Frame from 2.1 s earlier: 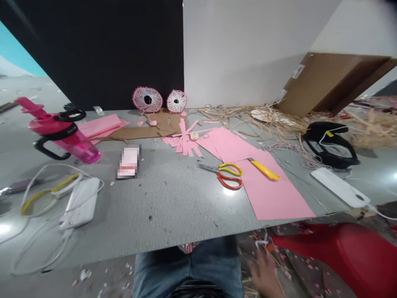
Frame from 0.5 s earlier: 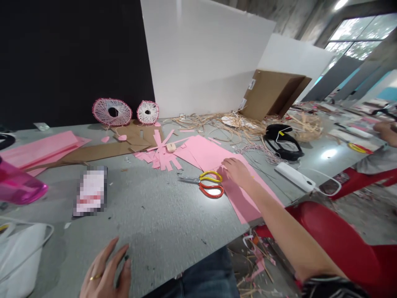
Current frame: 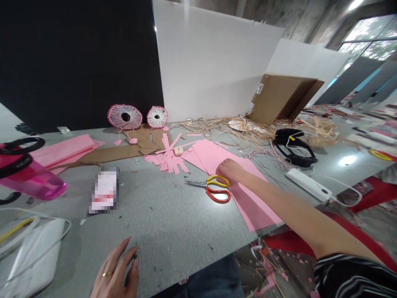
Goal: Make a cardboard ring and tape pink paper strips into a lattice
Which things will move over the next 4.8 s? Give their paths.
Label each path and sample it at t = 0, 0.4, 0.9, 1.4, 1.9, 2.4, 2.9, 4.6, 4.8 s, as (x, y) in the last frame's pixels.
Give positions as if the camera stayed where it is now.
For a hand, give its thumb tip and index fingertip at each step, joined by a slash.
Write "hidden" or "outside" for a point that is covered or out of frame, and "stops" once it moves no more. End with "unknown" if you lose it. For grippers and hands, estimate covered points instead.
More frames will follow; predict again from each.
small pink paper sheet: (212, 155) (213, 154) (219, 133) (166, 215) (169, 241) stops
yellow utility knife: (249, 178) (249, 178) (249, 178) (249, 178) (244, 174) (245, 173) (227, 207) (222, 215) (212, 215)
left hand: (136, 262)/(138, 249) (136, 261)/(138, 250) (134, 262)/(134, 244) (149, 228)/(143, 226) (133, 243)/(127, 224) (161, 275)/(164, 247) (165, 278)/(166, 248) outside/(141, 290) (160, 270)/(162, 250)
right hand: (222, 170)/(222, 171) (222, 172)/(223, 173) (237, 144)/(232, 144) (205, 206)/(205, 210) (248, 176)/(247, 173) (247, 177)/(244, 176) (226, 211)/(223, 210) (223, 215)/(221, 215) (213, 217)/(210, 215)

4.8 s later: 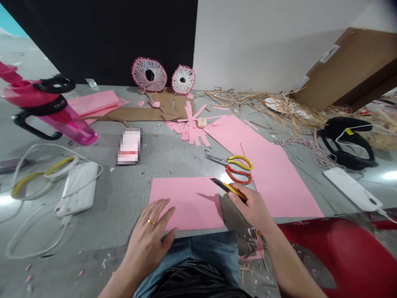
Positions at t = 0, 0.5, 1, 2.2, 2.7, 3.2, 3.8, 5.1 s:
yellow utility knife: (231, 190) (173, 186) (167, 187) (196, 155) (196, 160) stops
brown and white cardboard strip: hidden hidden hidden hidden hidden (121, 111) (150, 130) outside
left hand: (173, 221)/(177, 207) (174, 210)/(172, 197) (170, 210)/(172, 198) (166, 206)/(170, 195) (147, 159)/(152, 156) (129, 95)/(124, 92) (142, 142)/(137, 139) outside
right hand: (230, 192)/(226, 189) (176, 189)/(173, 186) (173, 189)/(169, 187) (202, 160)/(196, 154) (204, 194)/(197, 194) (204, 190)/(198, 193) (227, 164)/(222, 155) outside

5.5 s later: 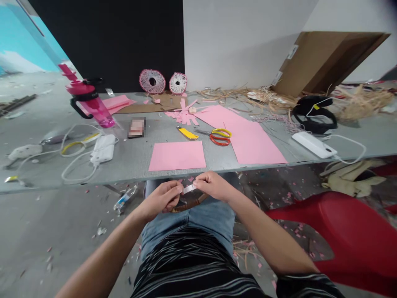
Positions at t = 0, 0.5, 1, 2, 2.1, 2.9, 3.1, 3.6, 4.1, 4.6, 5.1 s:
brown and white cardboard strip: (189, 204) (187, 173) (177, 120) (179, 139) (180, 141) (181, 142) (181, 146) (181, 150) (182, 150) (179, 135) (182, 137)
left hand: (185, 186)/(180, 197) (178, 162)/(174, 174) (165, 115)/(165, 121) (175, 132)/(170, 137) (176, 133)/(171, 138) (177, 133)/(171, 140) (179, 135)/(173, 142) (182, 139)/(175, 147) (182, 137)/(177, 145) (170, 129)/(168, 130) (174, 132)/(172, 134)
right hand: (193, 184)/(206, 188) (198, 149)/(189, 163) (187, 112)/(186, 119) (185, 119)/(190, 133) (184, 120)/(191, 135) (183, 121)/(192, 135) (181, 126)/(189, 138) (178, 132)/(186, 147) (179, 128)/(187, 142) (189, 121)/(189, 133) (191, 118)/(193, 132)

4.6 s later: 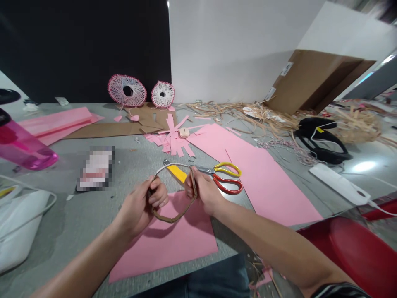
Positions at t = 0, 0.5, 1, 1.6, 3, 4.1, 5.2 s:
brown and white cardboard strip: (173, 193) (179, 198) (179, 197) (172, 193) (178, 192) (183, 177) (185, 167)
left hand: (157, 179)/(154, 191) (164, 183)/(161, 196) (161, 182)/(158, 194) (156, 179)/(153, 193) (160, 181)/(155, 193) (161, 178)/(162, 189) (168, 181)/(169, 189)
right hand: (189, 166)/(190, 185) (193, 161)/(196, 183) (192, 164)/(199, 185) (188, 169)/(194, 186) (194, 160)/(200, 183) (204, 157)/(206, 179) (203, 156)/(203, 181)

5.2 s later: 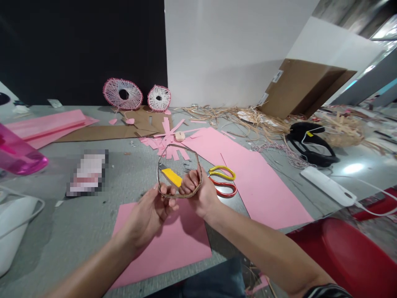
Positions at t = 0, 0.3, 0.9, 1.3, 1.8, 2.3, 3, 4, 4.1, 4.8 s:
brown and white cardboard strip: (180, 171) (180, 172) (179, 197) (176, 203) (180, 230) (179, 208) (175, 200) (172, 175) (174, 171) (168, 174)
left hand: (163, 186)/(164, 194) (165, 186)/(165, 196) (160, 187)/(152, 202) (160, 187)/(151, 205) (177, 211)/(164, 232) (182, 206)/(172, 222) (181, 214)/(171, 217) (148, 178)/(146, 171) (153, 178)/(152, 178) (165, 195)/(164, 195)
right hand: (198, 160)/(197, 185) (199, 159)/(197, 184) (186, 170)/(191, 188) (186, 172)/(187, 191) (176, 207)/(187, 218) (176, 200)/(184, 207) (175, 212)/(181, 215) (177, 184)/(181, 188) (178, 181)/(182, 186) (166, 196)/(169, 205)

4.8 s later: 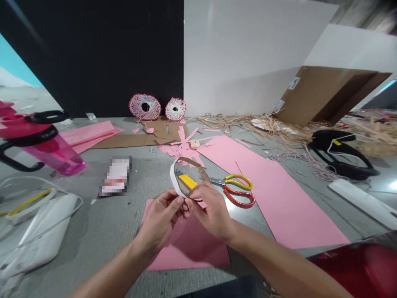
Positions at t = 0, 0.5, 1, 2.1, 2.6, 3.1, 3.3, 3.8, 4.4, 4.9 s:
brown and white cardboard strip: (189, 178) (184, 176) (181, 176) (180, 177) (181, 176) (181, 179) (180, 176) stops
left hand: (188, 197)/(185, 198) (180, 199)/(181, 202) (180, 196)/(182, 199) (178, 201)/(181, 206) (175, 198)/(177, 205) (170, 198)/(175, 207) (168, 198)/(174, 206) (165, 200)/(174, 206) (163, 196)/(171, 200) (167, 195)/(173, 197)
right hand: (187, 199)/(190, 207) (192, 188)/(187, 185) (192, 190)/(192, 196) (190, 194)/(189, 200) (194, 192)/(193, 199) (198, 189)/(198, 197) (201, 186)/(198, 192) (203, 182)/(202, 191) (202, 185)/(203, 195) (204, 182)/(205, 191)

